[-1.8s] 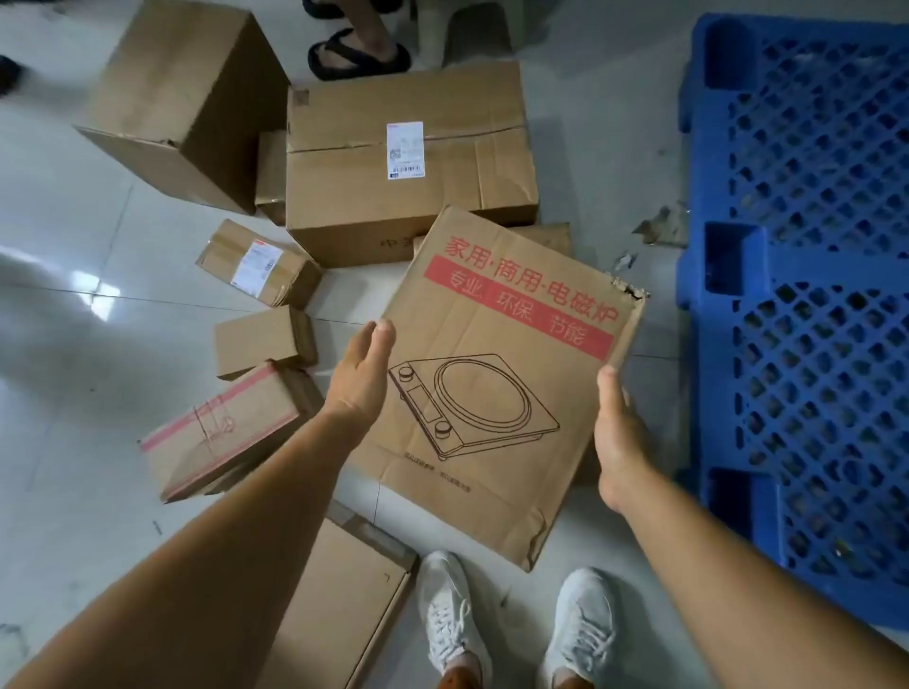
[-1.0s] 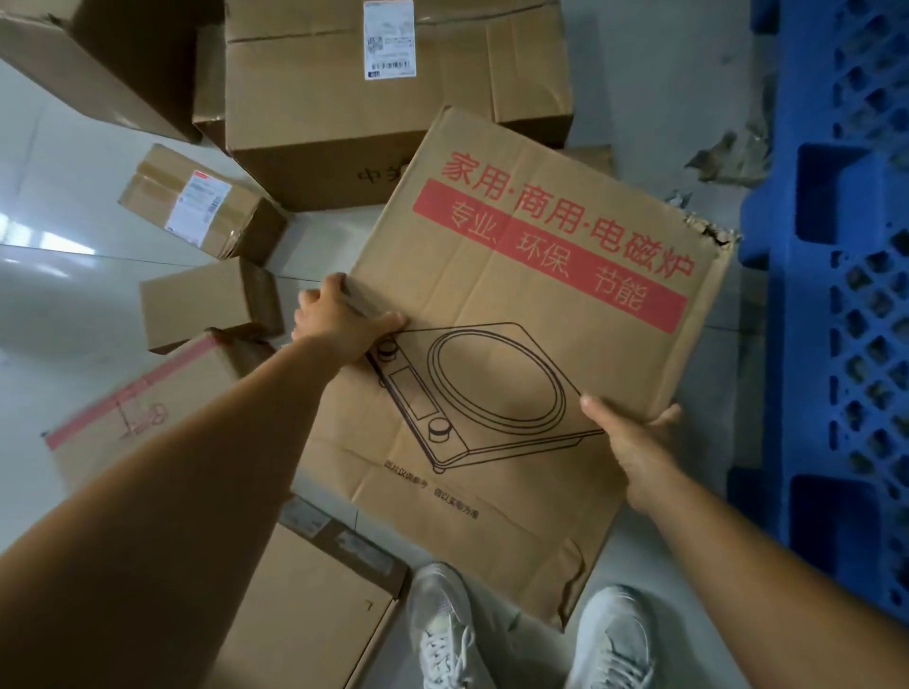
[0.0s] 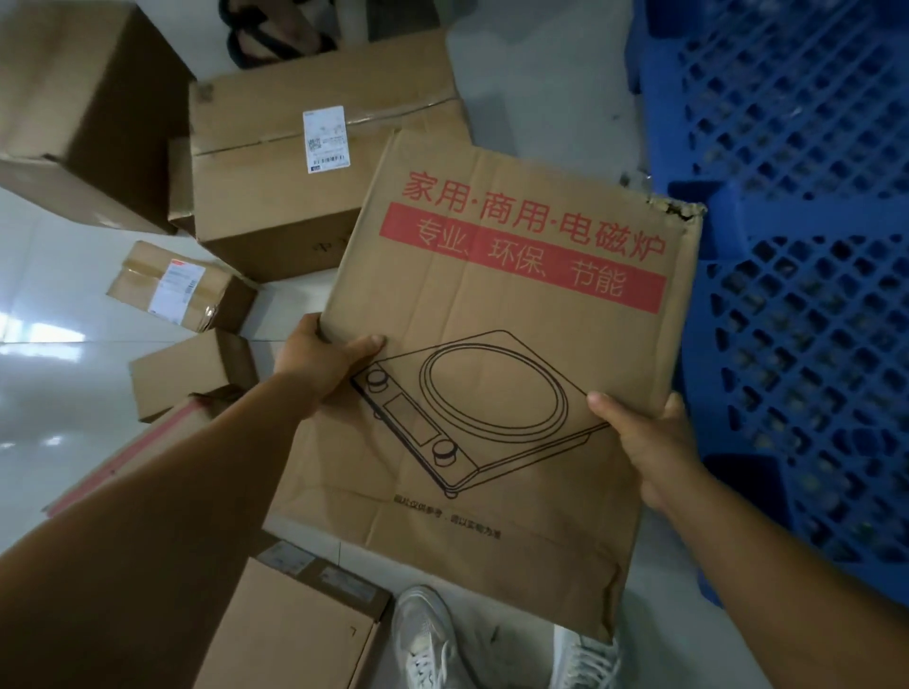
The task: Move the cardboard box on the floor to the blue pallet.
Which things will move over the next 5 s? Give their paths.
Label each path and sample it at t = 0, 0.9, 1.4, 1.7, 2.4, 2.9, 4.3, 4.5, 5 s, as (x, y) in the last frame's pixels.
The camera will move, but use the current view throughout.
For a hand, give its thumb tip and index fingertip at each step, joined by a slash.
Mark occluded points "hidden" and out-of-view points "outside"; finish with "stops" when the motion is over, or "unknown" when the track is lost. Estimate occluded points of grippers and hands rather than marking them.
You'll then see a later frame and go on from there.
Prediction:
induction cooker box with red print: (494, 372) outside outside outside outside outside outside outside outside
left hand: (382, 333)/(340, 320) (846, 190)/(701, 179) outside/(858, 39) outside outside outside/(893, 112) outside outside outside
right hand: (586, 394)/(652, 386) outside outside outside outside outside outside outside outside

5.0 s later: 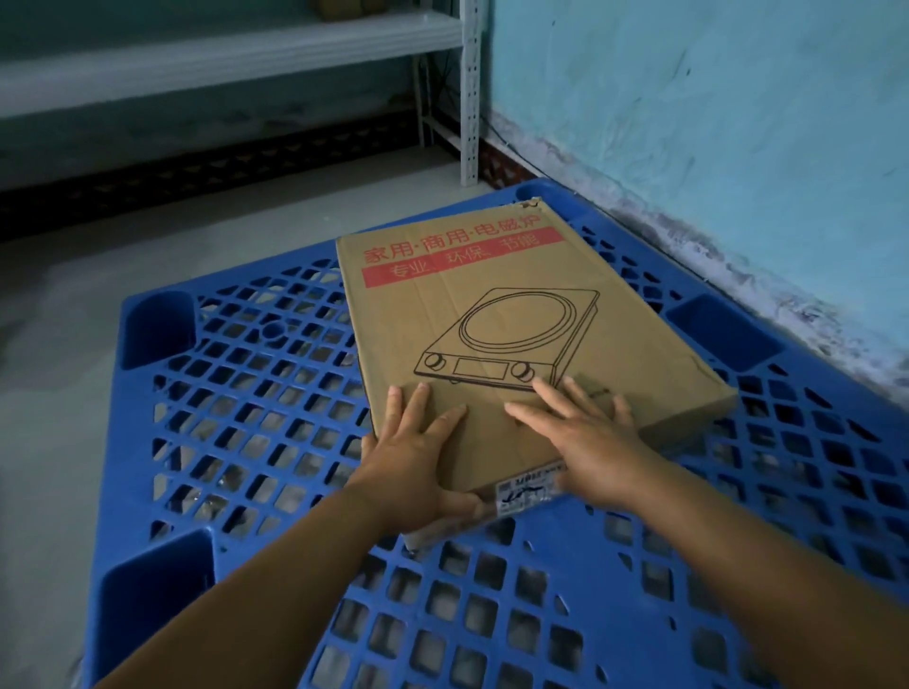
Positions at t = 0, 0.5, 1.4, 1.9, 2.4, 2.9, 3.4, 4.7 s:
induction cooker box with red print: (508, 338) (529, 306) (489, 308) stops
left hand: (482, 505)/(463, 397) (524, 442)/(494, 354) (325, 362)/(277, 335) outside unknown
right hand: (567, 467)/(502, 392) (598, 418)/(530, 351) (408, 330)/(440, 318) outside unknown

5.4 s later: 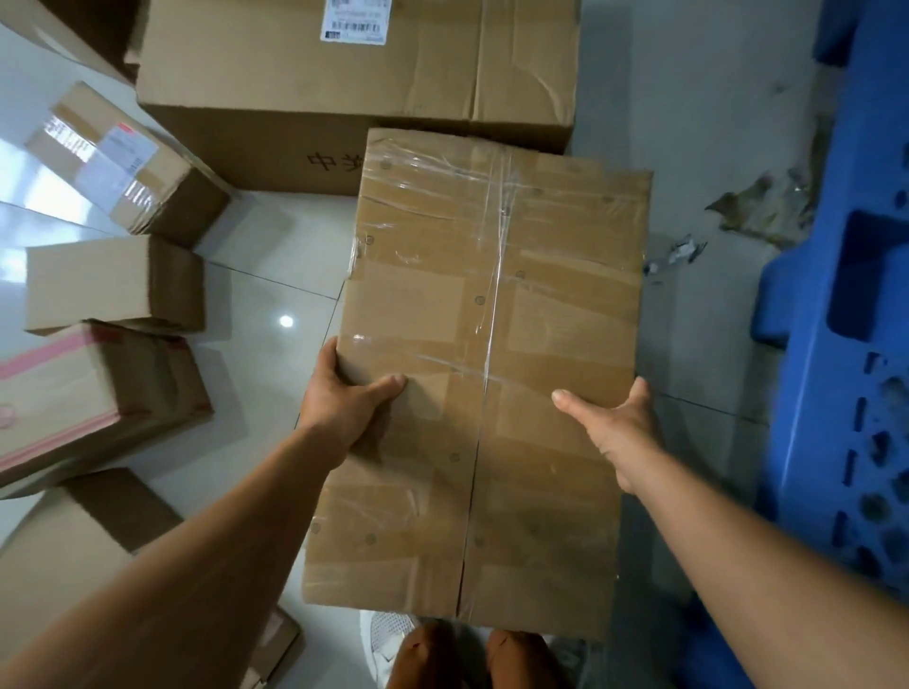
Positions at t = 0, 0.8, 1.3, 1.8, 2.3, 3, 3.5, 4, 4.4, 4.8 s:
flat cardboard box covered in clear tape: (486, 376) (700, 355) outside outside outside outside outside outside outside outside
left hand: (402, 373)/(365, 344) (598, 310)/(520, 232) outside outside outside outside outside outside outside outside
right hand: (555, 388)/(643, 373) outside outside outside outside outside outside outside outside outside

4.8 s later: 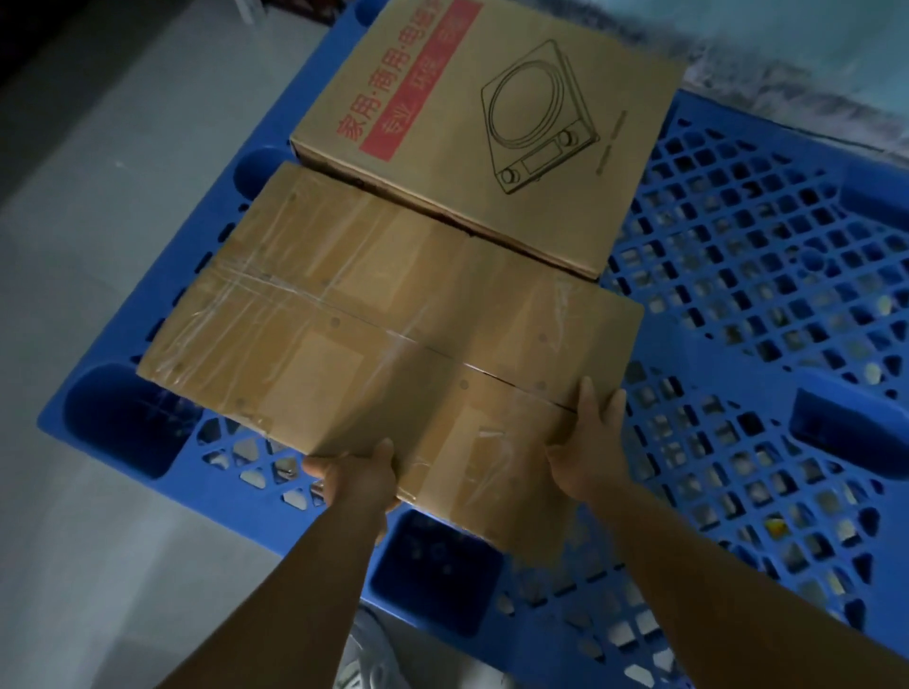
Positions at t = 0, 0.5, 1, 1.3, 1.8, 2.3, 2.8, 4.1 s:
flat cardboard box covered in clear tape: (405, 348) (409, 343) (422, 324) stops
left hand: (381, 442)/(327, 458) (390, 435)/(317, 460) (179, 589)/(241, 570) outside unknown
right hand: (546, 436)/(591, 372) (527, 419)/(585, 371) (410, 486)/(439, 434) outside unknown

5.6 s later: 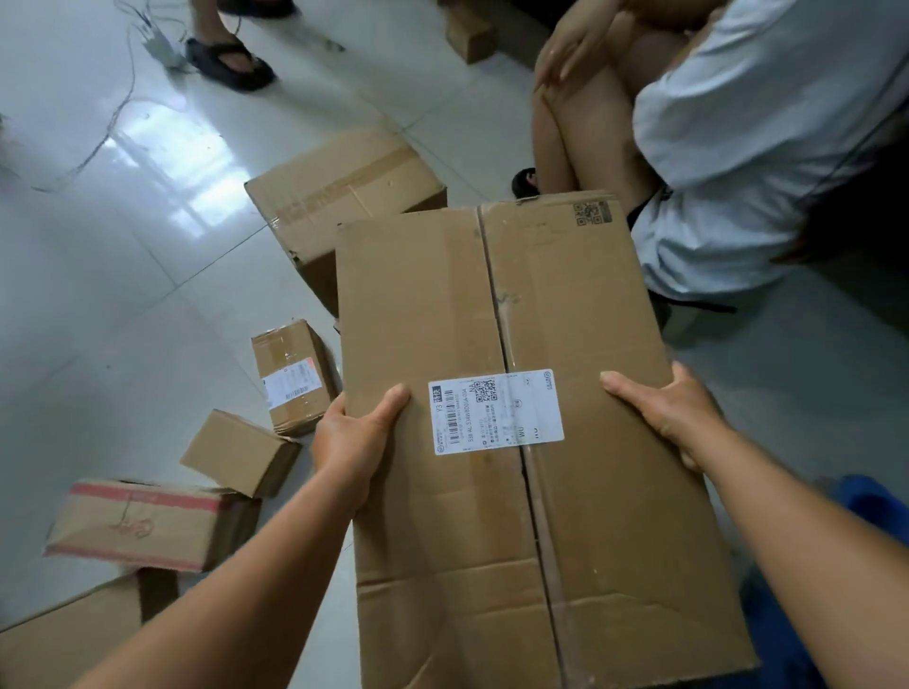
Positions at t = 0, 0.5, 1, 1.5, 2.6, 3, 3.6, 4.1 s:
large cardboard box with white shipping label: (514, 423) (613, 508) (727, 634) outside outside outside outside outside
left hand: (404, 381)/(375, 389) (536, 453)/(489, 454) (737, 569)/(676, 547) outside outside outside outside outside
right hand: (596, 371)/(641, 361) (786, 517)/(852, 511) outside outside outside outside outside outside

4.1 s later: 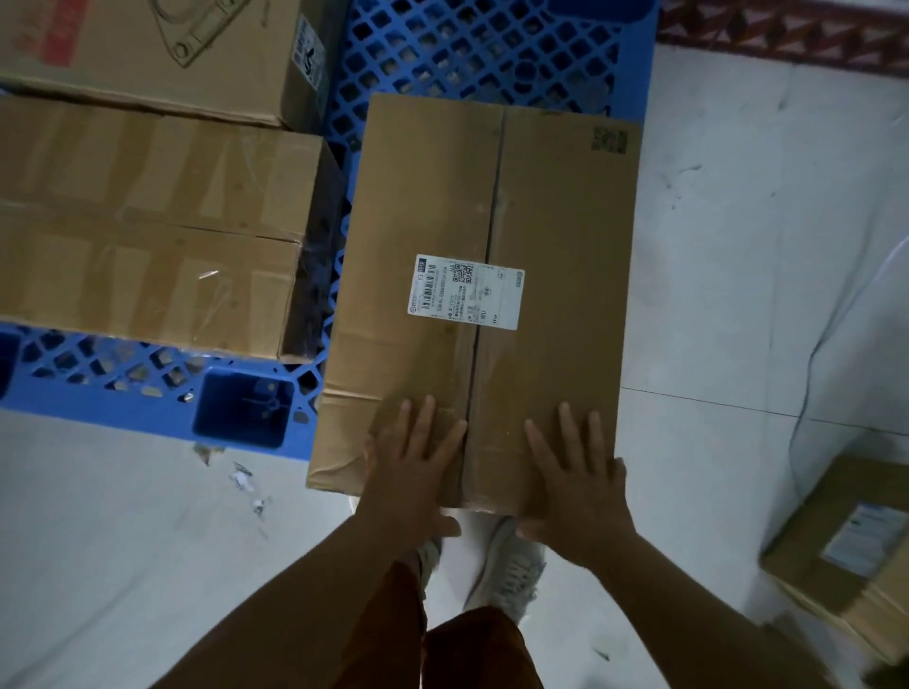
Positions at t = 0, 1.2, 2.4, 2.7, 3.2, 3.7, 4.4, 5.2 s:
large cardboard box with white shipping label: (480, 298) (483, 130) (467, 111) (467, 111) (467, 111) (467, 111) hidden hidden
left hand: (465, 536)/(462, 416) (398, 248)/(434, 202) (331, 154)/(320, 155) (141, 240)/(159, 233) unknown
right hand: (507, 550)/(541, 445) (484, 265)/(489, 190) (454, 140)/(454, 150) (347, 142)/(389, 144) outside unknown

